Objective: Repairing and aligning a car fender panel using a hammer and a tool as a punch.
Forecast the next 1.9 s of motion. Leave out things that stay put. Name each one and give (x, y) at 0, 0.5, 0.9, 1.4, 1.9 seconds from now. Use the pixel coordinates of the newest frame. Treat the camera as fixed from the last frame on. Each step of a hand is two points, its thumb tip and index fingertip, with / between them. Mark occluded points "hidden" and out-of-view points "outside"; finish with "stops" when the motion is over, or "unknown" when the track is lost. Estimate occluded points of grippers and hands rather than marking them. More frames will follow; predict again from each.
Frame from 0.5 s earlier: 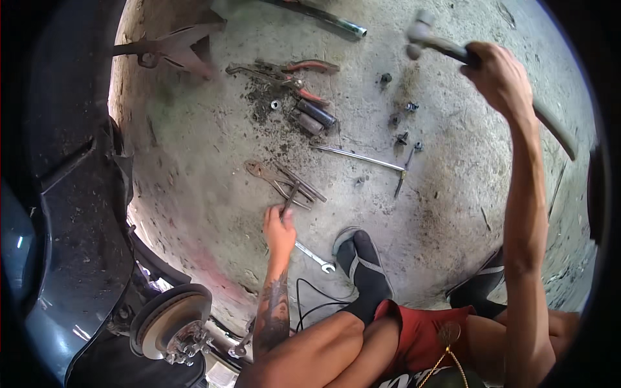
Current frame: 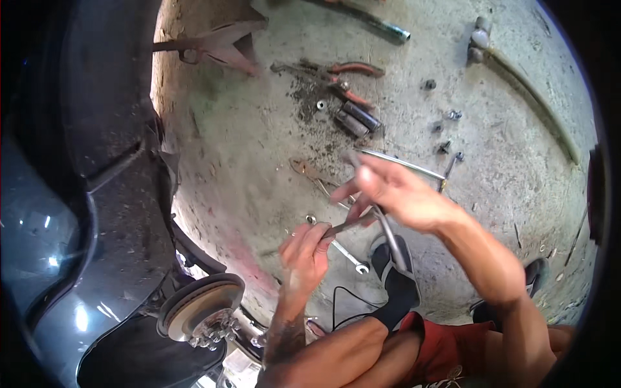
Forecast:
dark steel T-handle wrench: (351, 224) (205, 218) (249, 208) (262, 215) (244, 262)
left hand: (322, 232)/(316, 224) (228, 236)/(206, 223) (271, 228)/(267, 212) (277, 271)/(269, 256) (264, 298)/(258, 286)
right hand: (363, 169)/(347, 169) (193, 143)/(184, 192) (217, 111)/(197, 152) (174, 153)/(181, 158) (166, 157)/(191, 164)

